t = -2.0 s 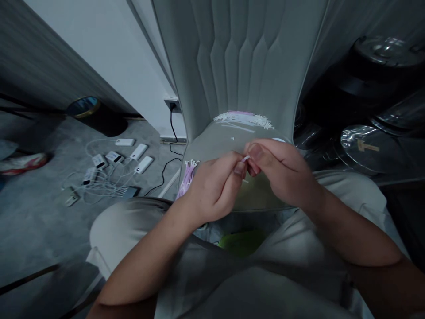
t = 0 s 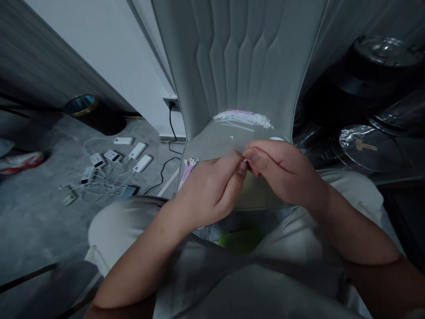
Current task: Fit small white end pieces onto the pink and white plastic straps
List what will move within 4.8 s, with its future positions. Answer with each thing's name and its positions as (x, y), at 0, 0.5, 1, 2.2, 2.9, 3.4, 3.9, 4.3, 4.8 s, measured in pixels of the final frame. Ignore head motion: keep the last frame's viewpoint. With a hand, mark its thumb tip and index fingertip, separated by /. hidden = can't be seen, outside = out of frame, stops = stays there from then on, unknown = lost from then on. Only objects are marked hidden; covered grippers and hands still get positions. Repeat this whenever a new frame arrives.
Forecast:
pink flexible plastic strap: hidden (246, 163) hidden (250, 159) (232, 189) (236, 172) (241, 164) (247, 158) (239, 167)
small white elbow end piece: (245, 159) (248, 161) (246, 160) (259, 148) (250, 168) (244, 178) (248, 164) (247, 170) (244, 174)
left hand: (244, 169)/(243, 180) (244, 170)/(245, 181) (246, 169)/(244, 179) (251, 169)/(259, 169) (239, 153)/(251, 153) (233, 148)/(241, 146) (248, 170)/(245, 167) (241, 166)/(243, 160) (238, 176)/(248, 167)
right hand: (245, 153)/(258, 176) (247, 154)/(258, 176) (244, 154)/(261, 174) (261, 138)/(272, 169) (243, 182)/(246, 196) (244, 179)/(250, 193) (249, 165)/(250, 178) (248, 170)/(248, 182) (244, 168)/(244, 180)

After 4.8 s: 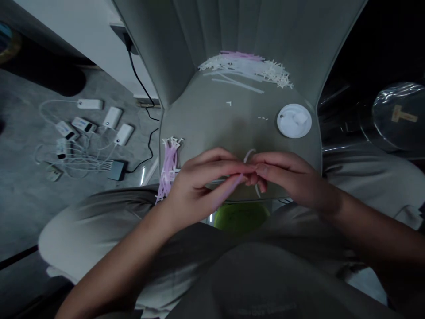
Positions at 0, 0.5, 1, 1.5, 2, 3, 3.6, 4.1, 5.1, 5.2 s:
pink flexible plastic strap: (243, 168) (231, 152) (251, 156) (243, 193) (258, 179) (249, 181) (249, 182) (264, 167) (264, 178) (264, 178)
small white elbow end piece: (250, 179) (245, 184) (260, 158) (264, 156) (272, 151) (266, 162) (266, 162) (266, 166) (268, 177) (269, 177)
left hand: (241, 182)/(259, 172) (228, 168)/(240, 157) (248, 159)/(248, 165) (254, 162)/(254, 166) (258, 162)/(262, 161) (261, 165)/(261, 165) (261, 167)/(262, 164) (263, 169)/(264, 172) (263, 185)/(268, 189) (264, 185)/(268, 189)
right hand: (252, 168)/(250, 184) (245, 184)/(242, 199) (261, 160)/(256, 171) (263, 157)/(263, 167) (272, 152)/(271, 163) (267, 165)/(270, 172) (267, 166)/(270, 173) (268, 170)/(271, 178) (270, 177)/(277, 194) (271, 177)/(278, 194)

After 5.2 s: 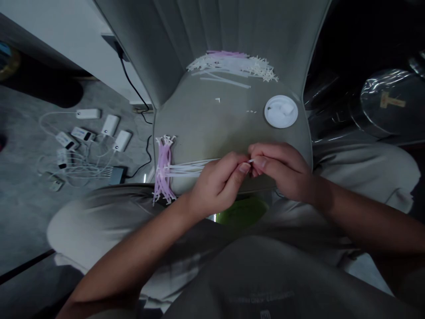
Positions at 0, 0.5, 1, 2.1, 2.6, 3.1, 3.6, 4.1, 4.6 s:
small white elbow end piece: (252, 160) (251, 162) (250, 164) hidden (253, 159) (252, 157) (250, 155) (249, 153) (249, 152)
left hand: (248, 168)/(252, 172) (248, 167)/(254, 173) (248, 170)/(253, 173) (242, 173)/(245, 172) (248, 169)/(247, 163) (245, 170)/(247, 160) (243, 171)/(247, 163) (241, 166)/(242, 164) (242, 161)/(248, 162)
right hand: (253, 159)/(262, 176) (252, 161)/(263, 176) (251, 161)/(263, 176) (259, 162)/(269, 177) (256, 158)/(267, 173) (253, 156)/(265, 173) (249, 152)/(260, 171) (248, 146)/(258, 169) (250, 143)/(260, 167)

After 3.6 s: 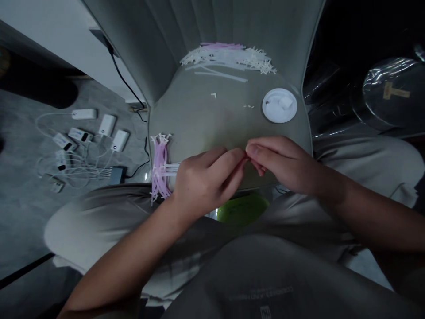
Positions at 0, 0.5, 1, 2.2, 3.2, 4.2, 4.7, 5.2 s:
small white elbow end piece: (247, 152) (245, 150) (244, 149) (241, 152) (241, 151) (241, 148) (243, 149) (241, 139)
left hand: (239, 169)/(243, 160) (237, 164)/(238, 161) (237, 159)/(245, 159) (240, 158)/(245, 167) (234, 161)/(236, 157) (235, 160)/(238, 154) (235, 158)/(239, 150) (227, 153)/(229, 152)
right hand: (244, 149)/(257, 169) (243, 143)/(255, 166) (245, 140)/(256, 165) (240, 147)/(251, 166) (239, 143)/(255, 164) (238, 140)/(254, 163) (239, 137)/(248, 163) (241, 135)/(247, 157)

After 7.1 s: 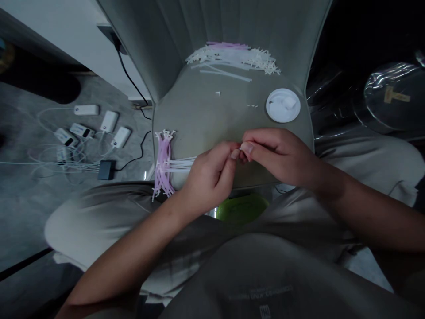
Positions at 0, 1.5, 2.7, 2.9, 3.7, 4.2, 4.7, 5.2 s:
pink flexible plastic strap: hidden hidden (255, 165) (251, 158) (244, 158) stops
small white elbow end piece: (240, 149) hidden (259, 162) (257, 157) (251, 156) stops
left hand: (239, 156)/(244, 161) (241, 163)/(241, 160) (255, 174)/(256, 179) (251, 166)/(253, 163) (240, 163)/(247, 164) stops
right hand: (240, 145)/(250, 163) (243, 153)/(254, 168) (266, 165)/(272, 179) (261, 160)/(270, 172) (256, 160)/(264, 171) (258, 163)/(265, 172) (255, 163)/(260, 172) (253, 162)/(263, 173)

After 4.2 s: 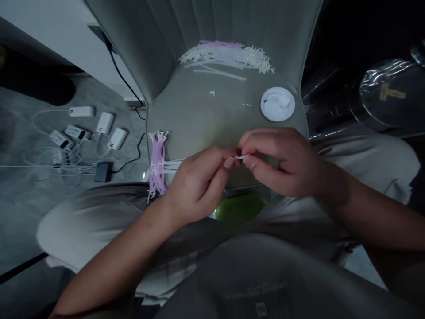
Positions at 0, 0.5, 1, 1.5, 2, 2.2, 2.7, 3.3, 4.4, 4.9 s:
pink flexible plastic strap: (236, 159) (237, 159) (237, 158) (236, 156) (233, 150) (230, 149) (230, 150) (229, 151) (230, 151) (233, 151)
small white elbow end piece: (242, 158) (241, 158) (240, 157) (239, 155) (240, 146) stops
left hand: (230, 163)/(238, 165) (232, 164)/(240, 167) (233, 163)/(239, 165) (231, 163)/(239, 165) (229, 157)/(239, 152) (228, 156)/(238, 146) (231, 156)/(237, 150) (234, 156)/(236, 152) (234, 157)/(236, 155) (236, 158)/(237, 157)
right hand: (250, 163)/(257, 173) (247, 163)/(252, 173) (245, 162)/(254, 174) (242, 158)/(250, 172) (242, 147)/(254, 164) (238, 151)/(246, 165) (234, 157)/(244, 167) (247, 127)/(268, 155) (235, 148)/(249, 165) (238, 140)/(252, 164)

